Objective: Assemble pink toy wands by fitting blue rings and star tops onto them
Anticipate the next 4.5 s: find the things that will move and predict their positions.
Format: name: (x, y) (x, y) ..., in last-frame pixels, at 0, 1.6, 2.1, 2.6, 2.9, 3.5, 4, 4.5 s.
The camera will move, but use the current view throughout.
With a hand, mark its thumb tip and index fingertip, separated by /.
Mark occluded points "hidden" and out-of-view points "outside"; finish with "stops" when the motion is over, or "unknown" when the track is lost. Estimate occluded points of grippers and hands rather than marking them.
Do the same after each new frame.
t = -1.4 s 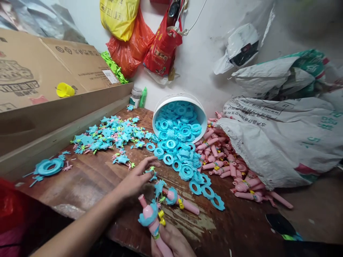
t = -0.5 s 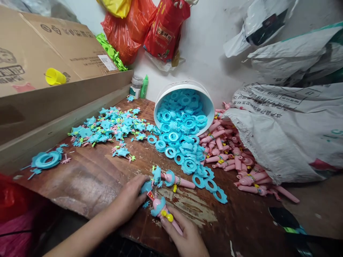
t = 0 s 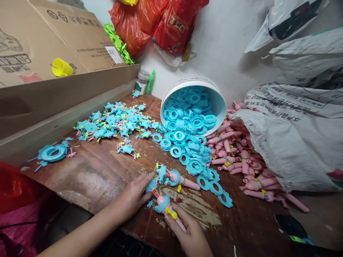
pink toy wand: (170, 212) (191, 197) stops
pink toy wand: hidden hidden (178, 204) (153, 206) (160, 193) (168, 216) stops
blue plastic ring: hidden (151, 166) (144, 174) (148, 191) (154, 184) (160, 209) stops
blue star top: (151, 186) (172, 191) stops
blue star top: (128, 148) (128, 148) (128, 148) (134, 156) (138, 161) (146, 191) stops
left hand: (150, 191)/(159, 174) (152, 170)/(152, 168) (138, 164)/(142, 159) (141, 161)/(146, 147) (135, 164)/(144, 152) (146, 196)/(155, 184) (145, 196)/(142, 200) (146, 194)/(142, 200)
right hand: (164, 214)/(160, 201) (215, 155)/(217, 156) (182, 205)/(181, 191) (160, 201)/(149, 215) (161, 196)/(154, 187) (165, 220)/(162, 207) (164, 218)/(159, 208) (163, 220)/(159, 209)

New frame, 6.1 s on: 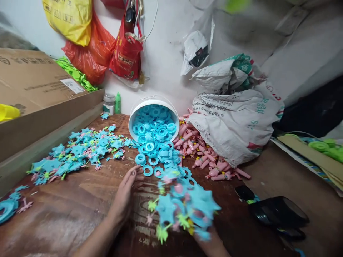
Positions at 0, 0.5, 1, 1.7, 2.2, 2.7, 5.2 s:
pink toy wand: hidden hidden hidden (153, 207) hidden hidden (161, 202)
blue star top: hidden hidden hidden hidden hidden (132, 205) (138, 188)

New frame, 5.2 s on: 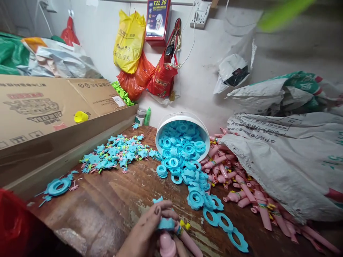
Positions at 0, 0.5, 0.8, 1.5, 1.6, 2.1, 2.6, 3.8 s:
pink toy wand: hidden hidden hidden outside outside outside (169, 241) (189, 241)
blue plastic ring: (166, 224) (163, 233) (161, 238) (157, 248) (157, 248) (158, 250) (159, 235) (178, 229)
blue star top: hidden hidden (130, 146) (142, 227) (141, 228) (142, 230) (144, 221) (165, 211)
left hand: (164, 217)/(173, 205) (141, 154)/(138, 141) (133, 151)/(133, 140) (141, 233)/(152, 215) (141, 233)/(153, 215) (141, 233)/(153, 213) (147, 223)/(154, 203) (138, 199)/(141, 198)

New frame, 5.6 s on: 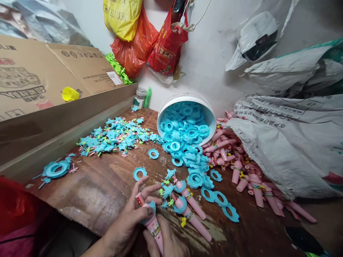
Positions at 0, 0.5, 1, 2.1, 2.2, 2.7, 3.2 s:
pink toy wand: hidden (159, 225) (167, 224) (170, 226) (169, 225) (170, 219) (169, 222)
blue plastic ring: (150, 213) (155, 208) (163, 206) (161, 216) (161, 215) (161, 212) (160, 215)
left hand: (150, 209)/(148, 178) (133, 137)/(139, 133) unknown

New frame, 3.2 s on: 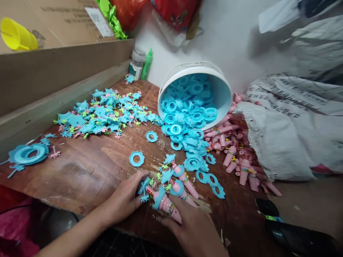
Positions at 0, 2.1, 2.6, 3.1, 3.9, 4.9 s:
pink toy wand: hidden (189, 183) (182, 187) (173, 191) (174, 202) (167, 190)
blue plastic ring: (137, 158) (163, 167) (167, 174) (172, 182) (167, 196) (159, 186)
blue star top: hidden hidden hidden (143, 134) (144, 178) (146, 176)
left hand: (144, 195)/(152, 177) (161, 160)/(161, 154) (158, 133)/(160, 122) (144, 143)/(142, 121) (144, 182)/(152, 170) (145, 180)/(154, 166)
right hand: (167, 212)/(164, 200) (195, 190)/(195, 174) unknown

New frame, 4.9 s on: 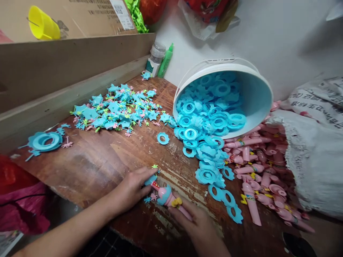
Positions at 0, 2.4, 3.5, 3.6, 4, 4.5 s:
pink toy wand: (173, 201) (192, 201) stops
pink toy wand: (251, 201) (167, 198) (165, 219) (166, 219) (162, 212) (192, 199)
blue plastic ring: (165, 196) (184, 195) stops
blue plastic ring: hidden (162, 137) (162, 137) (162, 137) (162, 137) (162, 146)
blue star top: (151, 180) (171, 185) stops
blue star top: hidden (156, 159) (146, 190) (146, 189) (150, 188) (173, 171)
left hand: (150, 185)/(161, 171) (159, 166)/(164, 154) (147, 199)/(156, 186) (147, 198)/(155, 187) (143, 193)/(156, 187) (173, 155)/(179, 140)
right hand: (167, 205)/(160, 198) (165, 212)/(163, 194) (161, 230)/(162, 204) (163, 231)/(162, 204) (166, 226)/(158, 212) (208, 210)/(206, 190)

